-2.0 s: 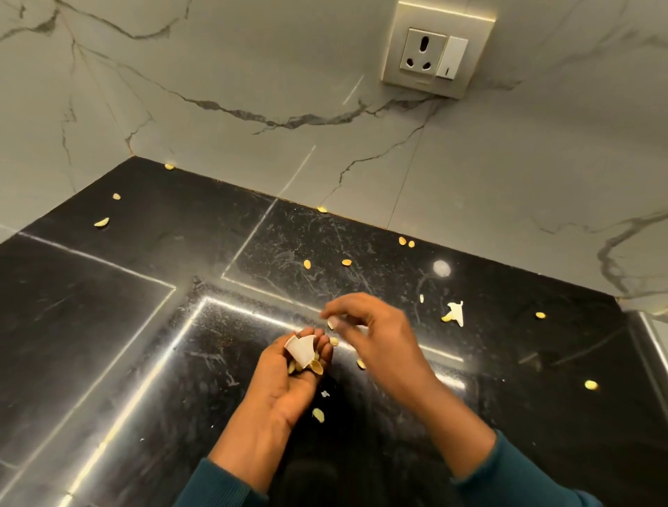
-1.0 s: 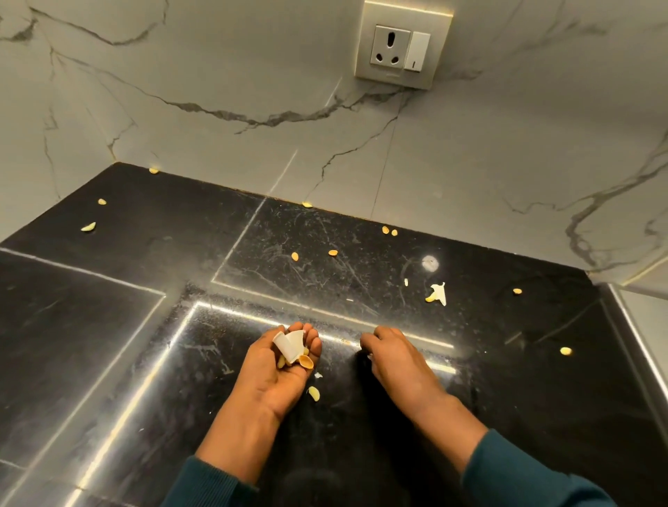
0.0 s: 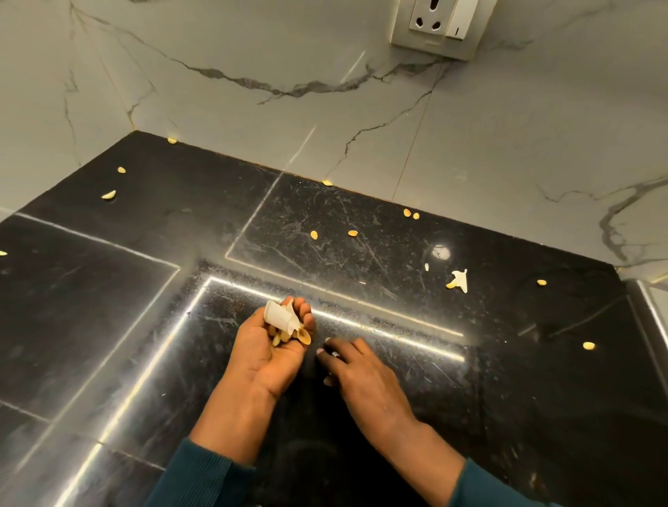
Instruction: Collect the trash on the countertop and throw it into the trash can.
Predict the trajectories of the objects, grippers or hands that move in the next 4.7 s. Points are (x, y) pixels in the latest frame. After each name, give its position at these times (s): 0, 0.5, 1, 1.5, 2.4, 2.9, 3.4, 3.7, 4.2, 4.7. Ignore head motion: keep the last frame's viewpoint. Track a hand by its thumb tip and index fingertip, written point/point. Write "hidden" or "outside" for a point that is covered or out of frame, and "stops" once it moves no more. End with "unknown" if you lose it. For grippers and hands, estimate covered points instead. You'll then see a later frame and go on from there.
handful of paper scraps and pistachio shells: (284, 321) (356, 331) (439, 327) (468, 313) (428, 310) (419, 315) (422, 320) (396, 315) (395, 314) (389, 296)
torn white paper scrap: (459, 279) (459, 279) (459, 279) (459, 279) (459, 279) (459, 279) (449, 275) (417, 270) (440, 296) (388, 288)
left hand: (284, 302)/(295, 297) (354, 311)/(372, 309) (447, 311)/(465, 308) (472, 295)/(487, 297) (430, 287)/(445, 292) (423, 295)/(435, 297) (425, 297)/(441, 300) (398, 291)/(413, 294) (395, 293)/(412, 293) (410, 274)/(411, 279)
right hand: (328, 386)/(315, 355) (406, 369)/(394, 353) (440, 313)/(442, 312) (580, 348)/(580, 332) (445, 259)/(438, 250) (477, 387)/(491, 327) (442, 311)/(471, 271) (426, 283)/(412, 259) (453, 293)/(443, 292) (404, 291)/(389, 283)

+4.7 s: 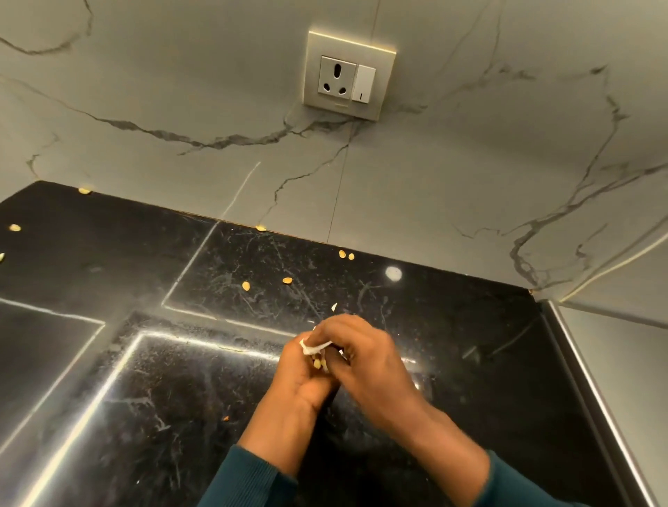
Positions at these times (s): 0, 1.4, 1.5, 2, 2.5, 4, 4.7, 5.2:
handful of paper scraps and pistachio shells: (315, 355) (273, 348) (277, 348) (302, 335) (284, 315) (271, 374) (270, 374) (229, 385)
left hand: (336, 329)/(336, 335) (271, 328)/(285, 319) (274, 327)/(288, 318) (308, 314)/(314, 309) (284, 297)/(299, 290) (274, 353)/(290, 345) (273, 348)/(289, 341) (231, 359)/(249, 344)
right hand: (328, 351)/(311, 346) (333, 315)/(328, 309) (339, 322)/(331, 311) (310, 320)/(302, 313) (343, 257)/(339, 243) (289, 338)/(273, 335) (302, 325)/(280, 318) (314, 351)/(305, 344)

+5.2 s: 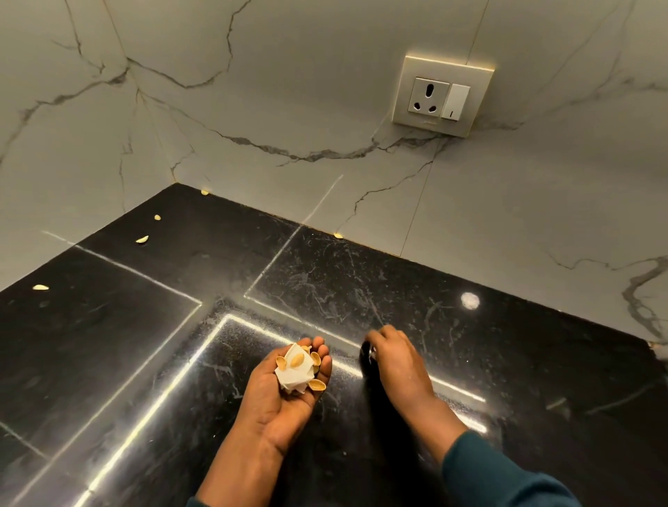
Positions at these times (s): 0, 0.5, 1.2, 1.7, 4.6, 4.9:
handful of paper scraps and pistachio shells: (296, 370) (322, 367) (297, 387) (270, 345) hidden hidden
left hand: (300, 347)/(317, 337) (326, 345)/(343, 339) (303, 363)/(320, 357) (273, 328)/(288, 318) unknown
right hand: (375, 359)/(367, 351) (397, 351)/(383, 333) (337, 345)/(325, 349) (334, 274)/(325, 259) unknown

